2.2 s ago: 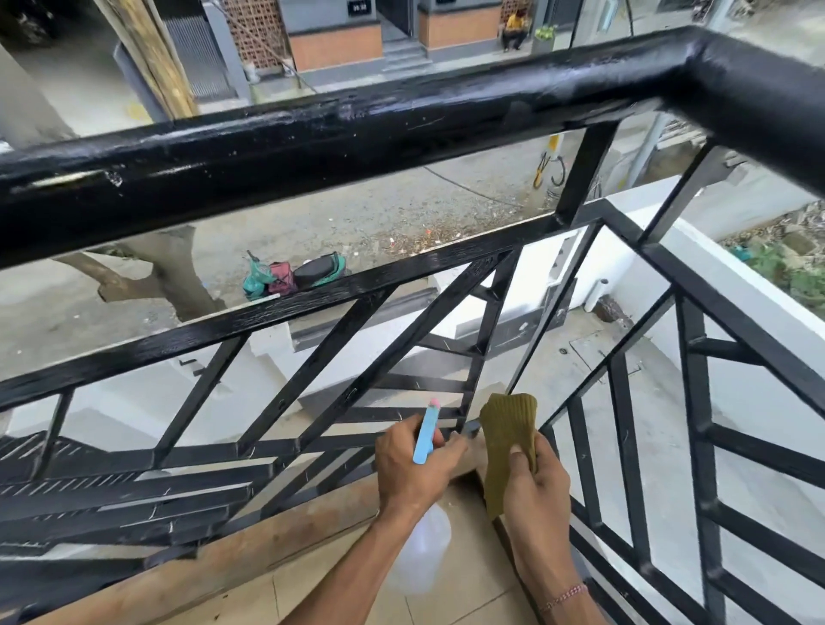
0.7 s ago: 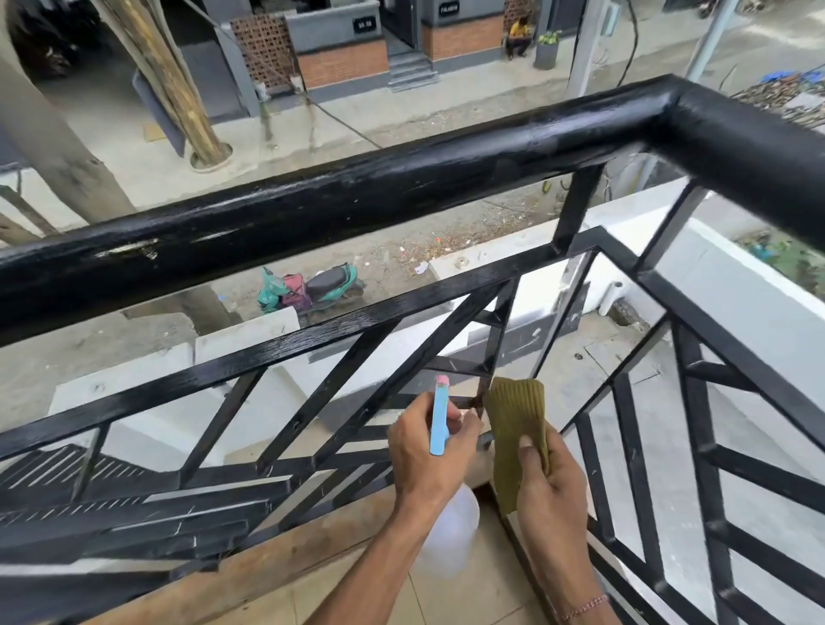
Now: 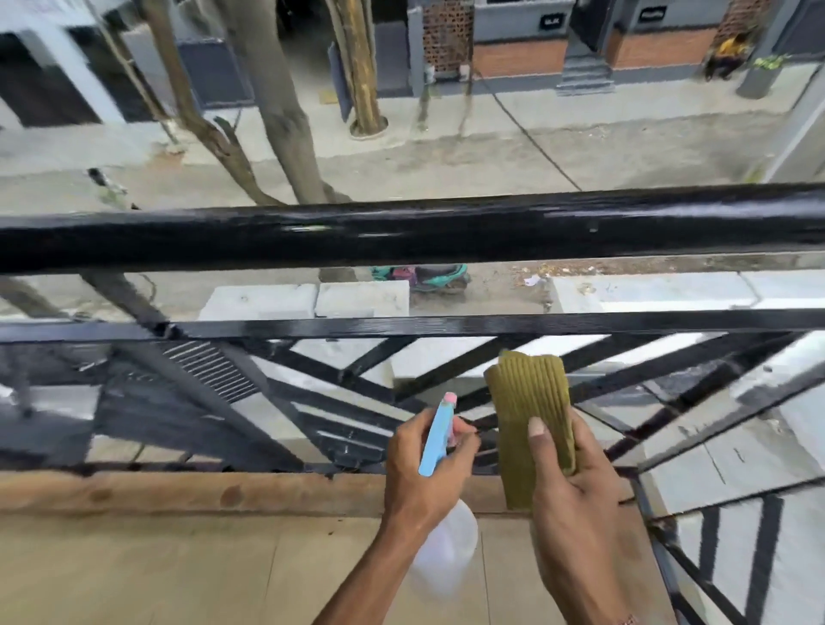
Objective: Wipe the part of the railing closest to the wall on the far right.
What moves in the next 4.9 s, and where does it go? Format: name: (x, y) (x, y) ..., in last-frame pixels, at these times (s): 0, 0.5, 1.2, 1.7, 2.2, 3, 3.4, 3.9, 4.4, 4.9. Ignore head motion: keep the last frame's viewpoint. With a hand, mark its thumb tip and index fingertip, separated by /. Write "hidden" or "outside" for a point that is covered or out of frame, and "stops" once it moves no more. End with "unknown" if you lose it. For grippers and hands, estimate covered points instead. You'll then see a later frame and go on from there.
white spray bottle with blue trigger head: (442, 513) (277, 558) (244, 544) (234, 532) (199, 541) (217, 535) (225, 531) (228, 525) (277, 534) (322, 523)
olive-yellow cloth: (530, 410) (362, 345) (368, 366) (350, 372) (251, 335) (281, 342) (284, 343) (291, 352) (400, 403) (442, 372)
left hand: (477, 428)/(474, 436) (314, 459)/(306, 475) (284, 451)/(276, 461) (274, 444)/(262, 457) (224, 440)/(239, 450) (247, 449)/(238, 457) (256, 443)/(245, 448) (265, 440)/(253, 447) (314, 449)/(305, 458) (357, 446)/(348, 456)
right hand: (544, 420)/(535, 405) (353, 401)/(360, 350) (338, 395)/(338, 343) (311, 404)/(326, 359) (233, 401)/(253, 342) (261, 387)/(280, 344) (274, 379)/(277, 340) (273, 385)/(274, 337) (410, 422)/(382, 378) (472, 384)/(464, 339)

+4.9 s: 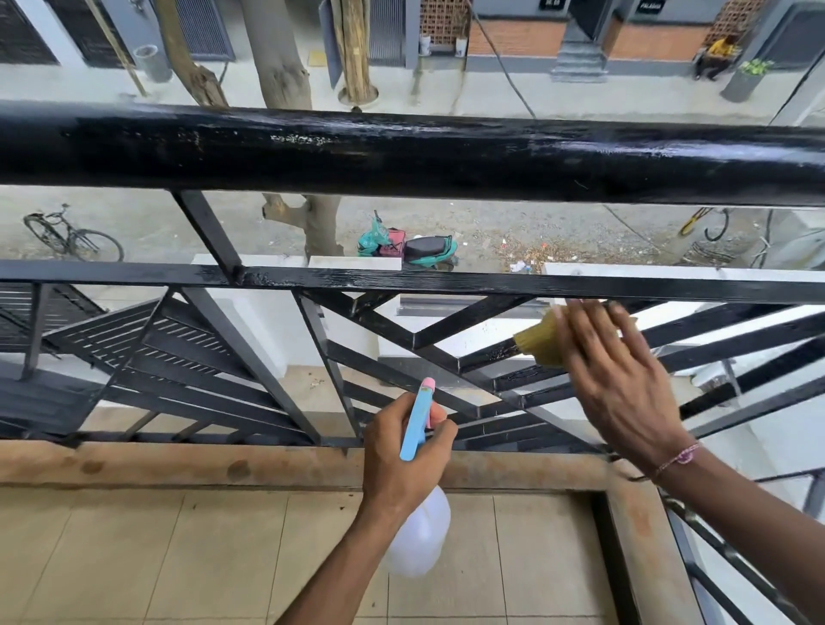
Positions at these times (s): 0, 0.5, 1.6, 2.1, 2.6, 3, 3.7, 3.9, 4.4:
white spray bottle with blue trigger head: (416, 496) (425, 486) (430, 484) (495, 501) (512, 518) (570, 505) (475, 523) (459, 523) (456, 519)
olive-yellow cloth: (548, 339) (503, 342) (509, 361) (539, 365) (551, 370) (720, 316) (484, 353) (482, 362) (474, 349)
left hand: (446, 416)/(441, 425) (455, 413)/(450, 421) (462, 415)/(457, 418) (511, 433)/(506, 433) (528, 448)/(522, 448) (585, 435)/(580, 437) (491, 449)/(487, 450) (474, 447)/(468, 450) (472, 443)/(464, 444)
right hand: (586, 352)/(577, 304) (486, 352)/(497, 311) (458, 384)/(459, 333) (559, 389)/(524, 361) (547, 396)/(530, 349) (716, 343)/(711, 299) (511, 385)/(503, 369) (470, 404)/(462, 385) (477, 406)/(465, 357)

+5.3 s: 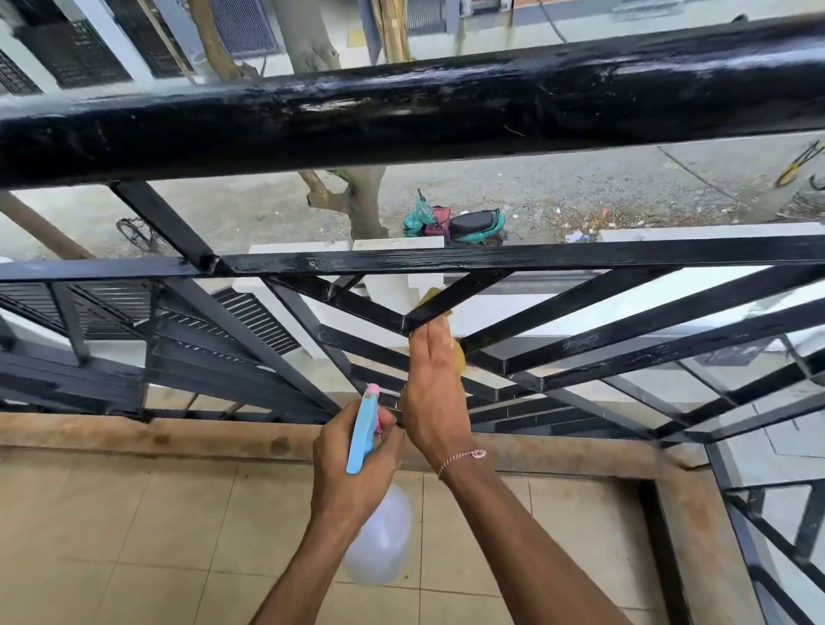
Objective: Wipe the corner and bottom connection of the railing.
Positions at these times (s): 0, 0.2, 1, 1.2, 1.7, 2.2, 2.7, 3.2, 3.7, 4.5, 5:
white spray bottle with blue trigger head: (374, 503) (370, 499) (327, 499) (332, 502) (422, 511) (476, 497) (492, 484) (506, 492) (530, 494) (593, 496) (558, 493)
olive-yellow cloth: (437, 327) (441, 336) (385, 312) (387, 318) (527, 492) (571, 447) (516, 382) (525, 365) (546, 376) outside (551, 371)
left hand: (394, 424)/(393, 424) (393, 422)/(390, 422) (352, 422)/(348, 417) (353, 424)/(353, 423) (448, 441)/(446, 442) (492, 434)/(495, 438) (506, 423)/(507, 425) (519, 428)/(520, 430) (554, 432)/(552, 432) (635, 436)/(625, 434) (581, 435)/(579, 435)
right hand: (427, 375)/(424, 319) (420, 397)/(435, 330) (368, 380)/(373, 310) (361, 382)/(375, 309) (555, 482)/(527, 468) (578, 428)/(572, 434) (511, 393)/(503, 379) (496, 414)/(514, 367) (556, 416)/(558, 372) outside (553, 394)/(555, 350)

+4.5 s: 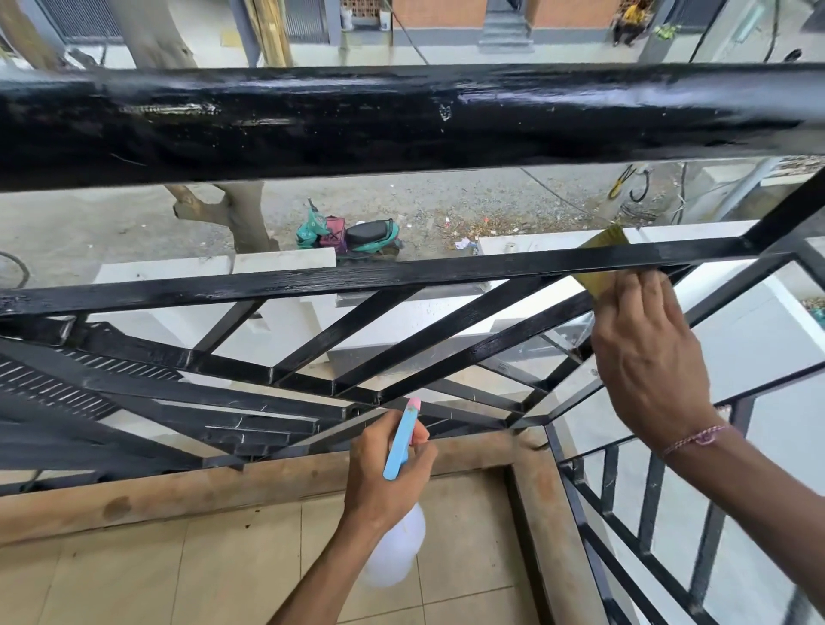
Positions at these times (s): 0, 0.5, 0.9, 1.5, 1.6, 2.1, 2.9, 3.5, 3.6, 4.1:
white spray bottle with blue trigger head: (393, 509) (370, 510) (381, 498) (456, 479) (472, 477) (509, 458) (507, 445) (548, 441) (564, 433) (555, 434)
olive-yellow cloth: (606, 262) (378, 385) (417, 366) (632, 284) (628, 337) (619, 382) (583, 337) (633, 357) (695, 318) (628, 313)
left hand: (431, 441)/(424, 441) (395, 446)/(391, 448) (408, 434)/(403, 438) (491, 420)/(488, 421) (509, 421)/(505, 421) (534, 401)/(538, 401) (534, 391)/(531, 390) (581, 374)/(574, 376) (601, 368)/(593, 369) (593, 368)/(585, 366)
right hand: (634, 326)/(638, 281) (380, 408)/(380, 363) (424, 403)/(418, 353) (673, 338)/(665, 283) (661, 386)/(640, 343) (651, 356)/(625, 370) (582, 399)/(577, 340) (667, 367)/(652, 338) (690, 341)/(694, 283) (615, 345)/(619, 301)

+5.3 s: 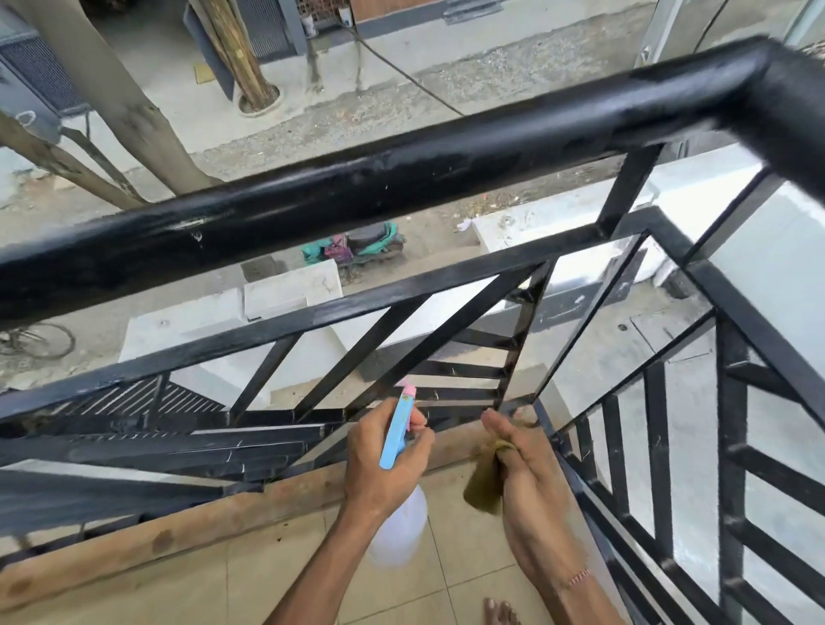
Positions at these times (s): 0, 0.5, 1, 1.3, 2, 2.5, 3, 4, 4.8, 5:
white spray bottle with blue trigger head: (397, 492) (399, 509) (427, 502) (436, 501) (415, 486) (408, 480) (382, 503) (383, 492) (383, 519) (386, 529)
olive-yellow cloth: (487, 477) (507, 472) (509, 440) (517, 436) (452, 363) (485, 365) (431, 356) (395, 393) stops
left hand: (427, 424)/(422, 425) (431, 446)/(420, 457) (468, 439)/(448, 449) (477, 440)/(462, 447) (440, 429)/(431, 440) (430, 427)/(422, 436) (409, 451)/(401, 457) (398, 443)/(392, 449) (400, 470)/(397, 470) (401, 476)/(397, 481)
right hand: (507, 445)/(488, 414) (517, 459)/(501, 456) (514, 432)/(507, 427) (519, 426)/(516, 424) (445, 385)/(439, 351) (497, 405)/(480, 365) (439, 392)/(419, 355) (402, 410)/(393, 381) (400, 409)/(398, 391) (404, 409)/(400, 390)

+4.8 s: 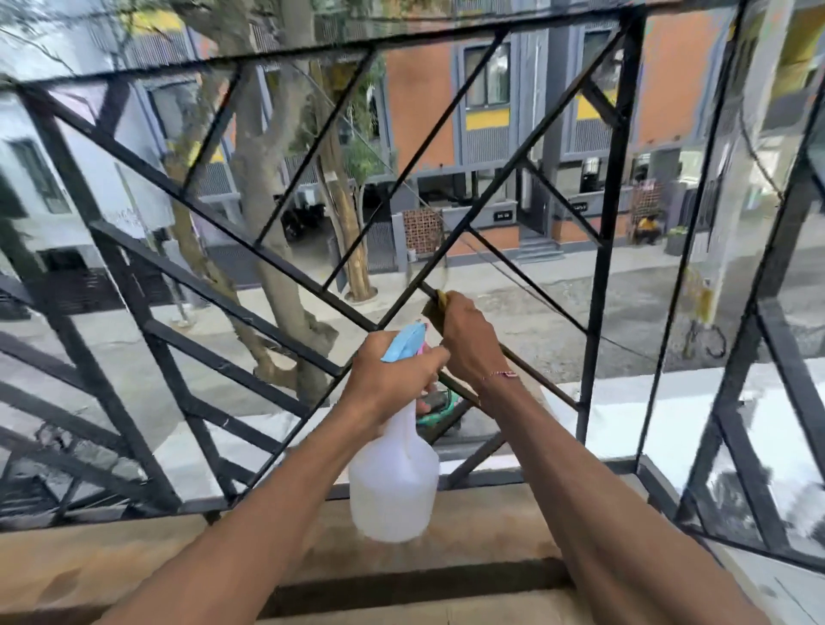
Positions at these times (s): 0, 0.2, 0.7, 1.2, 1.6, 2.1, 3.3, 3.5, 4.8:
white spray bottle with blue trigger head: (394, 448) (396, 459) (400, 448) (411, 425) (409, 432) (425, 422) (457, 478) (424, 474) (404, 491)
olive-yellow cloth: (438, 307) (439, 307) (438, 305) (438, 304) (472, 320) (540, 370) (537, 365) (501, 348) (521, 422)
left hand: (437, 357)/(432, 366) (437, 360)/(431, 365) (439, 363)/(436, 370) (447, 349)/(444, 357) (447, 351)/(445, 354) (457, 344)/(451, 349) (489, 406)/(488, 413) (451, 404)/(448, 412) (431, 420)/(429, 426)
right hand: (447, 333)/(449, 310) (452, 331)/(451, 308) (453, 328)/(452, 306) (446, 337)/(448, 311) (486, 364)/(474, 311) (534, 403)/(541, 379) (537, 403)/(535, 363) (481, 388)/(494, 340) (535, 463)/(517, 414)

